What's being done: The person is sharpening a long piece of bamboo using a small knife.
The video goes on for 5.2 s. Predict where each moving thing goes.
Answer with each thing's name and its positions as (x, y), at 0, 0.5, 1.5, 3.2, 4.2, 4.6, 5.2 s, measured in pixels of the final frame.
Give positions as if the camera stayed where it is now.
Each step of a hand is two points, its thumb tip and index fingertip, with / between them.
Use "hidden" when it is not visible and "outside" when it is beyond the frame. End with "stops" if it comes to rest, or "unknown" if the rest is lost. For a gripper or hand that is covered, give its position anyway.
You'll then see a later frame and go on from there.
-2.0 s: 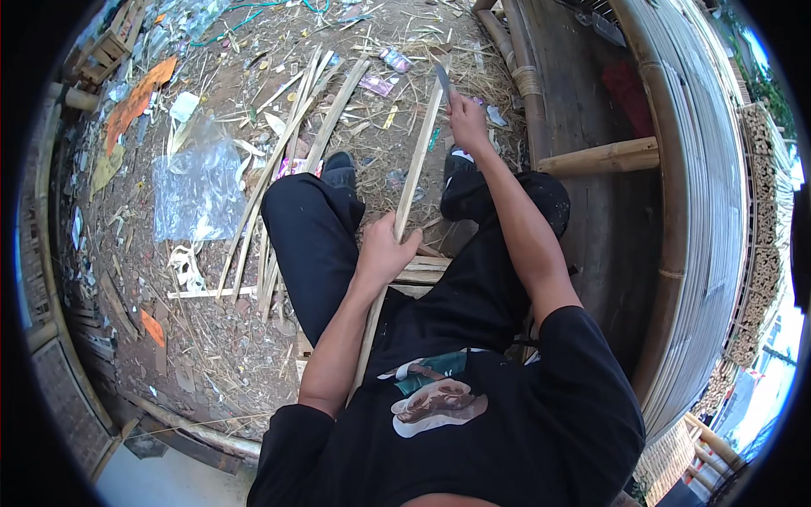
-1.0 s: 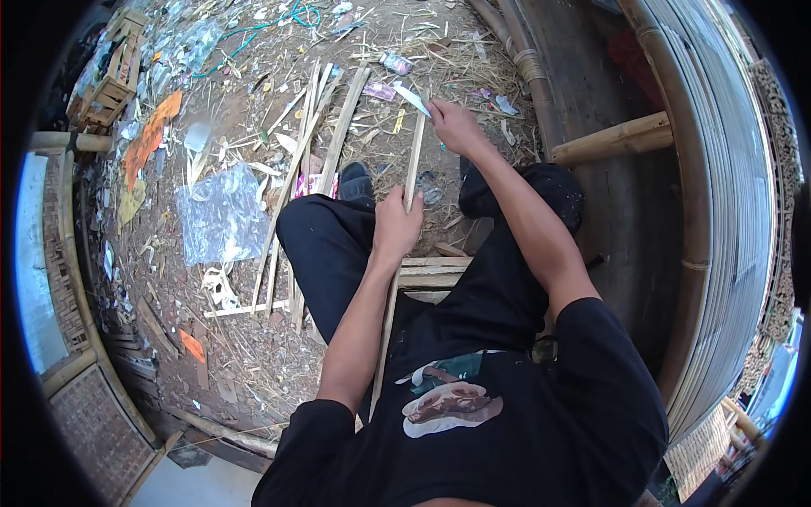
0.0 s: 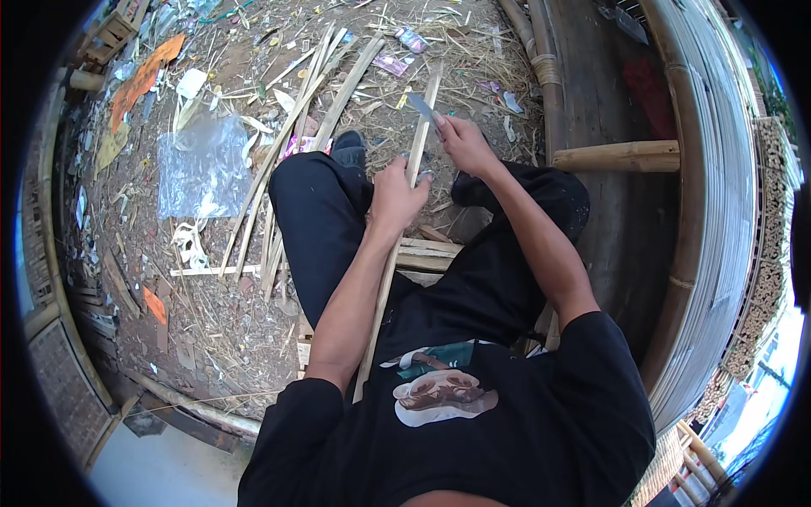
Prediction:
long flat bamboo strip: (403, 213) (405, 226) (377, 276) (389, 247) stops
small knife with pink handle: (435, 119) (462, 82) (430, 146) (408, 200) (395, 231) (440, 126) (407, 213)
left hand: (427, 173)/(412, 165) (425, 205)/(425, 204) (392, 271)/(378, 280) (394, 262)/(389, 259) (393, 263)/(389, 255) (397, 267)/(392, 260) (394, 265)/(388, 264)
right hand: (438, 116)/(438, 137) (457, 78)/(456, 96) (435, 138)/(437, 151) (409, 209)/(411, 213) (402, 223)/(405, 230) (439, 122)/(437, 130) (411, 213)/(413, 218)

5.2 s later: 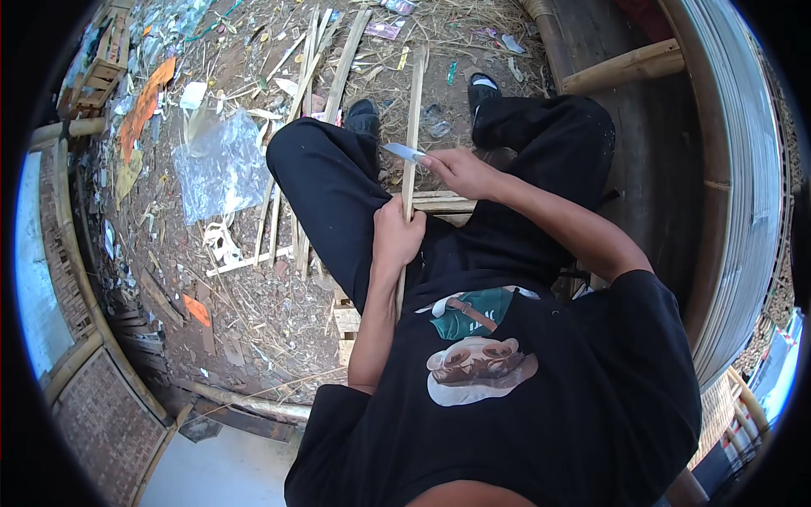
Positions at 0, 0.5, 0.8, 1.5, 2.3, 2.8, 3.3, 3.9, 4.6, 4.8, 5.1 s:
long flat bamboo strip: (408, 190) (413, 188) (413, 194) (413, 190) (419, 166) (425, 158) (424, 166) stops
small knife with pink handle: (422, 158) (427, 79) (428, 87) (420, 179) (444, 88) (462, 33) (455, 49) (460, 63) (456, 28) (458, 44) (442, 77)
left hand: (417, 211)/(412, 211) (421, 210)/(416, 208) (420, 212)/(417, 203) (419, 211)/(417, 201) (428, 206)/(423, 212) (431, 197)/(420, 215) (432, 197)/(422, 213) (436, 195)/(426, 206) (431, 192)/(423, 206) (428, 196)/(423, 205) (424, 199)/(418, 207)
right hand: (425, 156)/(430, 163) (429, 73)/(432, 82) (430, 84)/(436, 94) (427, 174)/(430, 180) (423, 92)/(431, 114) (463, 17)/(465, 25) (455, 44)/(460, 51) (463, 55)/(474, 78) (455, 20)/(459, 26) (455, 39)/(461, 45) (444, 76)/(452, 87)

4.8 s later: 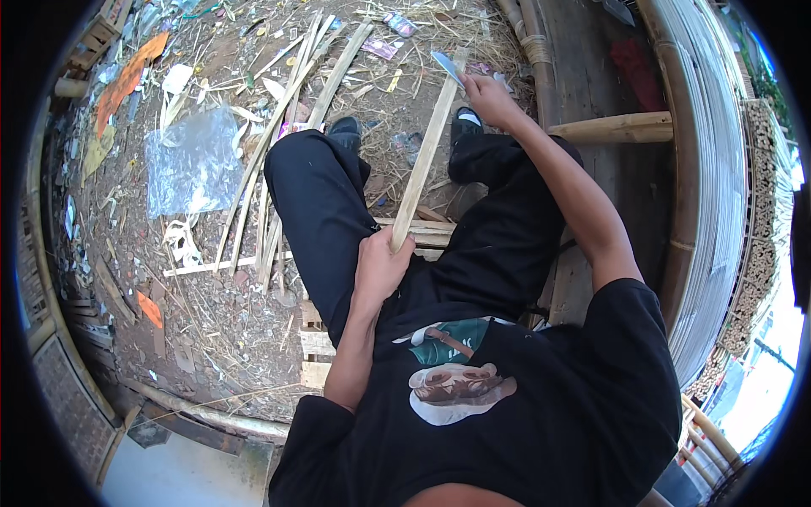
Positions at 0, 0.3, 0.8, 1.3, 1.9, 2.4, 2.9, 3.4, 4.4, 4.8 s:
small knife with pink handle: (460, 80) (439, 111) (412, 177) (425, 162) (435, 158) (436, 147) (437, 149) (433, 155) (410, 211) (422, 164)
right hand: (459, 75)/(461, 81) (442, 111)/(446, 122) (413, 180)/(419, 189) (429, 154)/(436, 162) (438, 158)/(442, 173) (438, 148)/(441, 162) (443, 153)/(445, 166) (437, 158)/(439, 165) (413, 207)/(431, 226) (423, 159)/(437, 183)

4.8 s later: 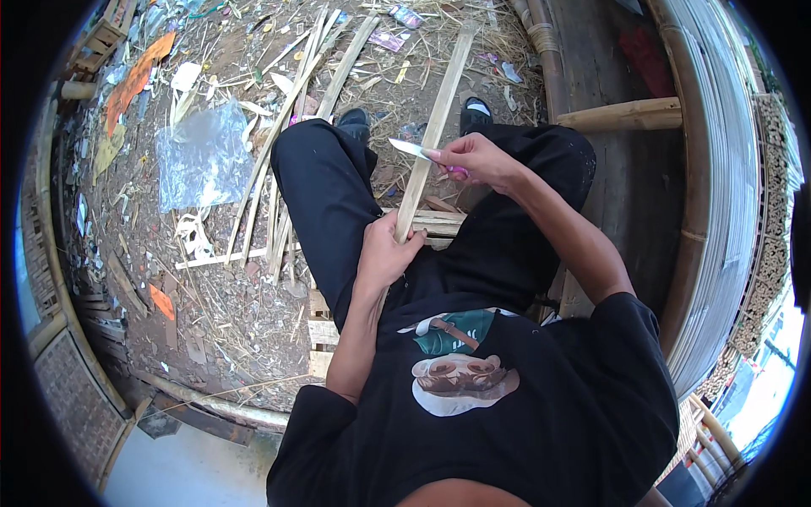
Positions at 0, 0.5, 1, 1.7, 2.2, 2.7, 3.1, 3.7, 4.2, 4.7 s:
long flat bamboo strip: (416, 185) (416, 185) (419, 178) (412, 181) (410, 179) (405, 176) (409, 173) (392, 175) stops
small knife with pink handle: (428, 155) (431, 148) (425, 187) (427, 147) (435, 103) (445, 69) (456, 35) (433, 98) (419, 117) (412, 121)
left hand: (422, 231)/(416, 225) (420, 234)/(414, 228) (421, 233)/(413, 229) (418, 236)/(406, 234) (416, 237)/(402, 239) (413, 236)/(397, 240) (417, 237)/(406, 237) (398, 144)/(404, 173) (394, 153)/(398, 182) (389, 155)/(394, 186)
right hand: (429, 150)/(444, 173) (431, 143)/(445, 168) (426, 172)/(440, 194) (426, 143)/(440, 163) (437, 103)/(449, 124) (449, 62)/(460, 82) (456, 29)/(455, 45) (434, 96)/(442, 121) (428, 104)/(440, 128) (417, 118)/(429, 141)

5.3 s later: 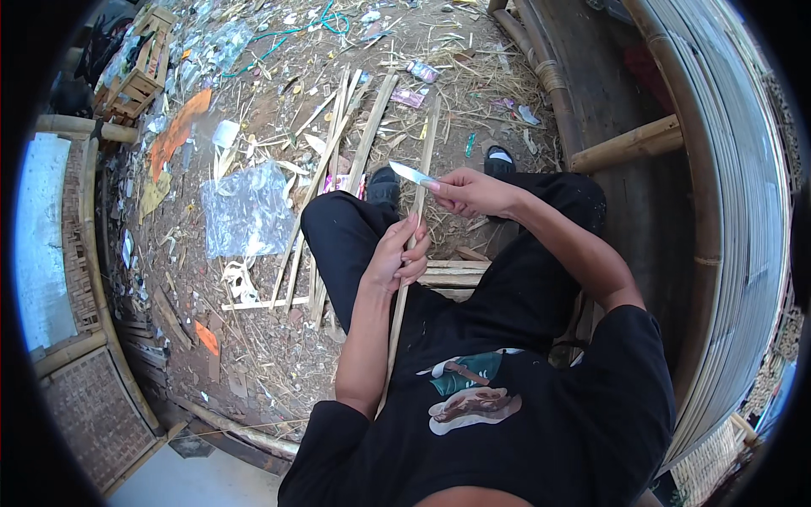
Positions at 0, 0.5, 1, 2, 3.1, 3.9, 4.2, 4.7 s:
long flat bamboo strip: (413, 233) (414, 235) (415, 235) (419, 239) (425, 243) (430, 239) (425, 237) (420, 241)
small knife with pink handle: (430, 184) (429, 182) (430, 177) (479, 106) (484, 138) (475, 126) (492, 136) (437, 218)
left hand: (410, 208)/(418, 234) (412, 212)/(418, 238) (414, 213)/(420, 239) (420, 218)/(425, 242) (436, 218)/(438, 241) (438, 221)/(436, 244) (434, 220)/(436, 241) (430, 220)/(431, 224)
right hand: (429, 182)/(452, 204) (430, 177)/(452, 202) (433, 174)/(456, 200) (472, 109)/(484, 136) (486, 143)/(491, 142) (478, 140)/(484, 141) (473, 146)/(488, 155) (442, 218)/(450, 218)

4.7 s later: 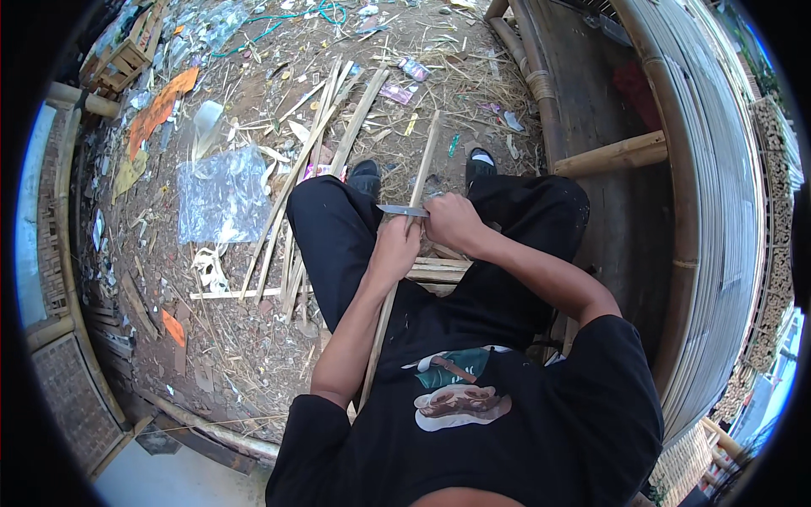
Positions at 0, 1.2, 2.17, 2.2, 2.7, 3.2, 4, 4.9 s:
small knife with pink handle: (422, 213) (442, 157) (448, 139) (447, 140) (454, 126) (443, 151) (450, 134) (420, 222)
left hand: (417, 214)/(417, 218) (421, 228)/(419, 230) (410, 207)/(415, 221) (410, 208)/(416, 221) (402, 243)/(409, 265) (404, 240)/(408, 263) (444, 260)/(418, 259) (443, 266)/(414, 255)
right hand: (427, 214)/(435, 214) (443, 174)/(449, 170) (451, 131)/(451, 140) (449, 131)/(449, 141) (458, 111)/(449, 122) (443, 140)/(447, 153) (452, 125)/(456, 142) (422, 218)/(428, 231)

